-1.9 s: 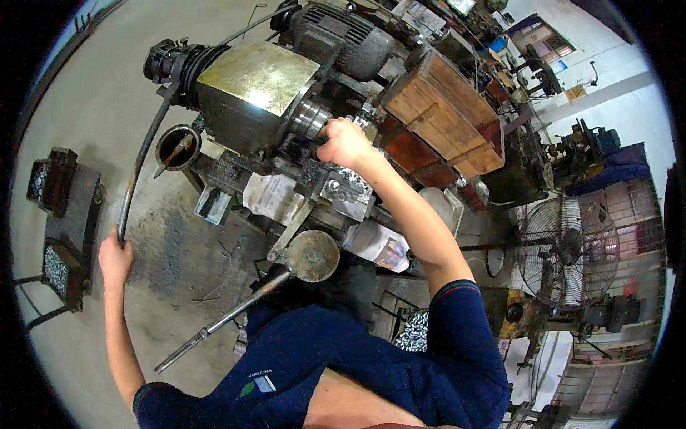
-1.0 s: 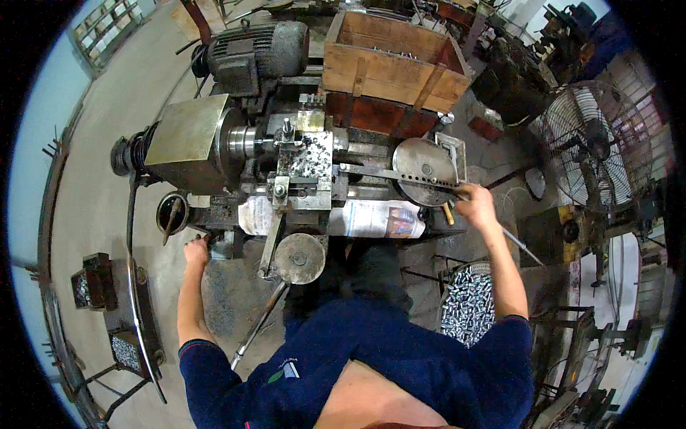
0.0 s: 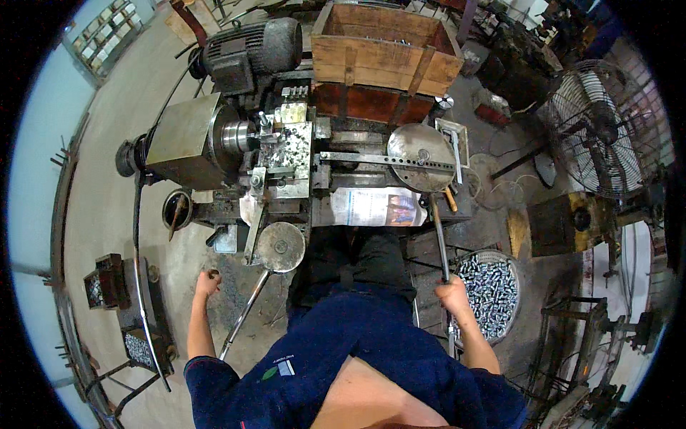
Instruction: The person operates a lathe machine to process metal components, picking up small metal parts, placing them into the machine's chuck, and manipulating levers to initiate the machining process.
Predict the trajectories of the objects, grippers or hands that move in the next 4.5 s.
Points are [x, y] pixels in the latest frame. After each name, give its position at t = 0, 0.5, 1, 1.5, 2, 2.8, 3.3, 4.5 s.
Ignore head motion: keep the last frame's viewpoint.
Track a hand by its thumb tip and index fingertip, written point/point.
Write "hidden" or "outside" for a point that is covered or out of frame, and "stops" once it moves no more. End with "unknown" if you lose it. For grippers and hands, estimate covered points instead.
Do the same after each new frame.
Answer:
long curved steel lever: [137, 252] [137, 252] [137, 252] [137, 252] [151, 249] [141, 238] [140, 240] [148, 240]
straight steel feed lever: [445, 266] [499, 210] [507, 217] stops
short black-handled switch lever: [213, 273] [212, 236] [214, 239] hidden hidden [216, 239] [216, 239] hidden
small metal sleeve: [256, 136] [256, 136] [256, 136] [228, 142] [239, 137] hidden hidden hidden
left hand: [217, 276]/[218, 273] [221, 236]/[211, 238] [221, 247]/[212, 245] [128, 275]/[129, 283] [169, 285]/[163, 292] [152, 247]/[156, 254] [148, 248]/[152, 259] [217, 214]/[212, 198]
right hand: [441, 289]/[446, 286] [502, 218]/[508, 212] [407, 177]/[406, 154] [249, 159]/[248, 148] [253, 151]/[254, 142] [498, 264]/[504, 265] [478, 272]/[482, 269] [408, 241]/[404, 216]

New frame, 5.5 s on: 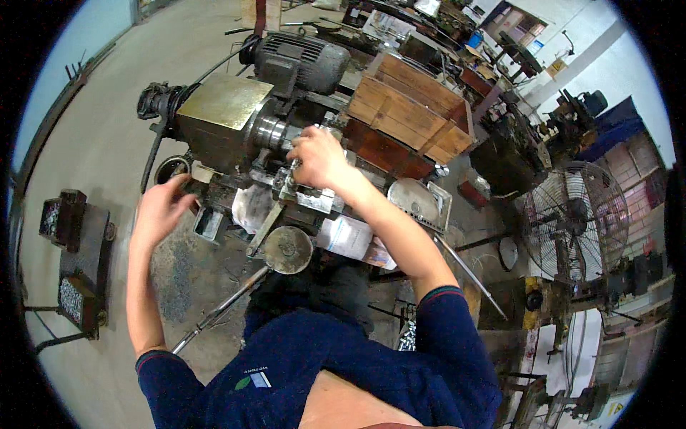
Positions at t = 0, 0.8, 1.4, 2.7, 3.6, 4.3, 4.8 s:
long curved steel lever: [144, 188] [117, 208] [115, 201] [115, 201] [115, 201] [123, 203] [137, 211]
straight steel feed lever: [474, 277] [474, 277] [474, 277] [415, 310] [473, 287] stops
short black-handled switch lever: hidden hidden [197, 223] [194, 237] [205, 218] hidden hidden
small metal sleeve: [294, 161] [301, 144] [269, 143] [269, 143] [269, 143] [264, 139] [265, 139]
left hand: [189, 200]/[186, 181] [104, 250]/[101, 246] [194, 230]/[189, 223] [192, 245]/[189, 240] [203, 230]/[194, 223] [113, 230]/[114, 244] [139, 246]/[132, 260]
right hand: [304, 174]/[296, 161] [296, 155]/[293, 149] [382, 205]/[379, 184] [410, 330]/[411, 333] [435, 239]/[441, 223] [290, 157]/[288, 149] [286, 158]/[286, 152]

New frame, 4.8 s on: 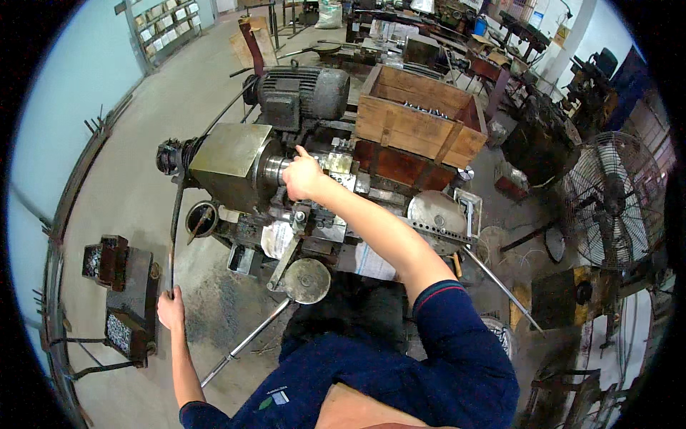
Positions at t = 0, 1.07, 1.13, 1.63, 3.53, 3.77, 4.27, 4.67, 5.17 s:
long curved steel lever: [171, 255] [165, 239] [163, 239] [157, 239] [169, 255] [172, 256] [174, 250] [147, 248] [151, 245]
left hand: [176, 286]/[171, 298] [174, 256]/[175, 268] [173, 255]/[174, 269] [167, 256]/[167, 261] [164, 263]/[159, 252] [180, 294]/[170, 287] [176, 293]/[169, 286] [135, 280]/[134, 278] [231, 269]/[227, 260]
right hand: [298, 193]/[298, 187] [492, 336]/[495, 335] [485, 342]/[488, 340] [479, 338]/[482, 334] [309, 188]/[309, 182] [309, 189]/[309, 181] [307, 187]/[307, 181] [305, 187]/[304, 180] [431, 237]/[428, 221]

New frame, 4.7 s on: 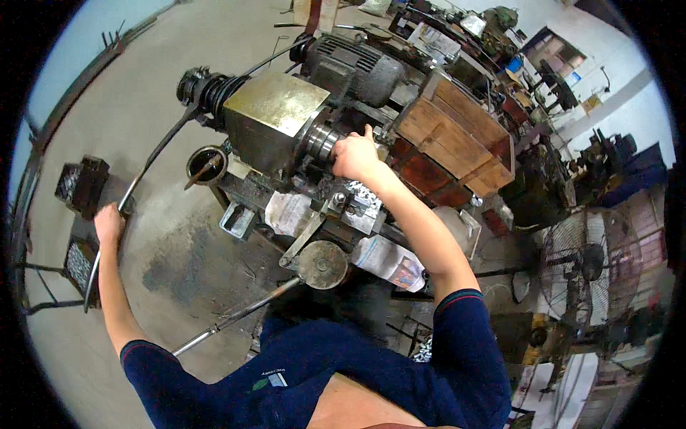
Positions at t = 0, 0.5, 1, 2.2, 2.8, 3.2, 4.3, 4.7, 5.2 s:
long curved steel lever: [135, 182] [144, 181] [144, 181] [144, 181] [144, 181] [144, 181] [168, 181] [158, 177] [153, 178]
straight steel feed lever: [488, 322] [488, 322] [469, 323] [482, 310] [492, 310] stops
short black-handled switch lever: hidden [227, 215] [192, 232] [227, 208] [221, 217] hidden hidden [225, 214] [225, 214]
small metal sleeve: [337, 149] [321, 149] [321, 149] [321, 149] [321, 149] [308, 140] hidden hidden hidden
left hand: [112, 217]/[112, 213] [219, 227]/[217, 215] [197, 239]/[194, 232] [229, 218]/[220, 212] [223, 228]/[214, 220] [126, 182]/[121, 180] [166, 210]/[164, 214] [155, 203]/[156, 206] [149, 205]/[152, 207]
right hand: [340, 166]/[340, 159] [443, 251]/[444, 236] [464, 329]/[469, 329] [482, 316]/[485, 317] [464, 271]/[470, 257] [329, 169]/[328, 162] [459, 170]/[464, 152] [468, 336]/[470, 337] [438, 347]/[441, 346]

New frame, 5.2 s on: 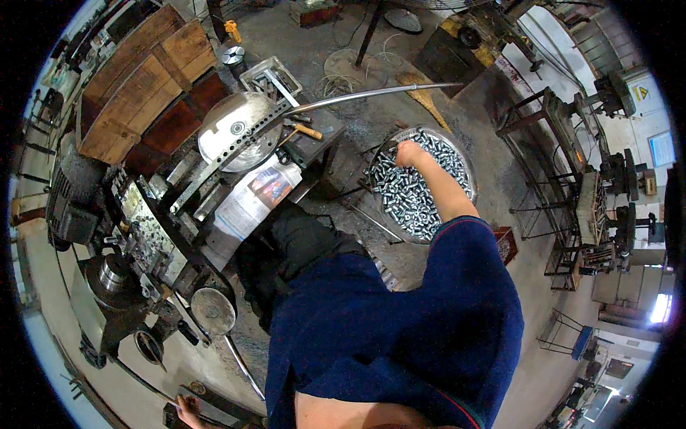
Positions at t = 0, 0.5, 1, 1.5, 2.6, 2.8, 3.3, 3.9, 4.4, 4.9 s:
long curved steel lever: [159, 393] [143, 379] [172, 422] [172, 422] [162, 407] [159, 405] stops
straight steel feed lever: [378, 92] [378, 92] [378, 92] [378, 92] [378, 92] [378, 92] [377, 96] [377, 159] [374, 176] [376, 93]
short black-handled switch lever: [188, 334] hidden hidden hidden hidden hidden [182, 340] [222, 374] [199, 352] [187, 332]
small metal sleeve: hidden [360, 146] [200, 246] [186, 254] [140, 213] [136, 221] [136, 235] stops
left hand: [179, 398]/[182, 394] [163, 389]/[153, 386] [161, 287]/[182, 275] [152, 301]/[165, 299] [192, 426]/[191, 427] [179, 417]/[174, 416] [193, 334]/[189, 332] [229, 370]/[227, 368] [207, 350]/[203, 347] [192, 326]/[187, 330]
right hand: [400, 162]/[403, 156] [366, 164]/[357, 155] [213, 300]/[181, 299] [180, 312]/[168, 307] [136, 256]/[131, 245] [136, 260]/[127, 256] [279, 132]/[264, 118] [387, 184]/[391, 179] [384, 197]/[383, 192] [363, 107]/[363, 88]

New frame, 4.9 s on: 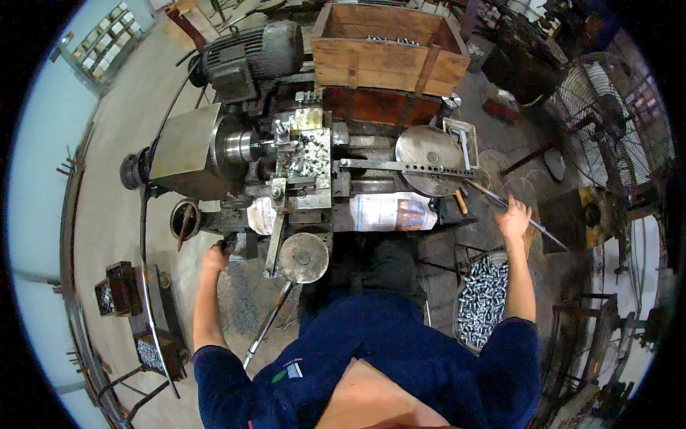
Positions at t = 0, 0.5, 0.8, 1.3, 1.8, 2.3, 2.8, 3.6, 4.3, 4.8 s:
long curved steel lever: [144, 264] [144, 264] [144, 264] [162, 264] [159, 261] [155, 262] [155, 264] [166, 233] stops
small metal sleeve: [267, 146] [267, 146] [267, 146] [254, 145] [388, 27] hidden hidden hidden hidden hidden
small metal sleeve: hidden hidden hidden hidden hidden hidden hidden [443, 227] [303, 224] [305, 234]
left hand: [230, 246]/[221, 244] [234, 256]/[224, 252] [163, 254]/[160, 249] [180, 293]/[169, 300] [173, 280]/[174, 280] [169, 282]/[171, 283] [168, 284]/[171, 285] [198, 235]/[196, 224] [291, 219]/[300, 224] [298, 223]/[298, 232]
right hand: [503, 214]/[512, 201] [440, 183]/[440, 161] [289, 163]/[282, 148] [264, 165]/[263, 159] [363, 115]/[356, 87] [492, 268]/[497, 265] [495, 260]/[500, 259] [435, 251]/[438, 236] [310, 263]/[318, 249] [320, 267]/[321, 259]

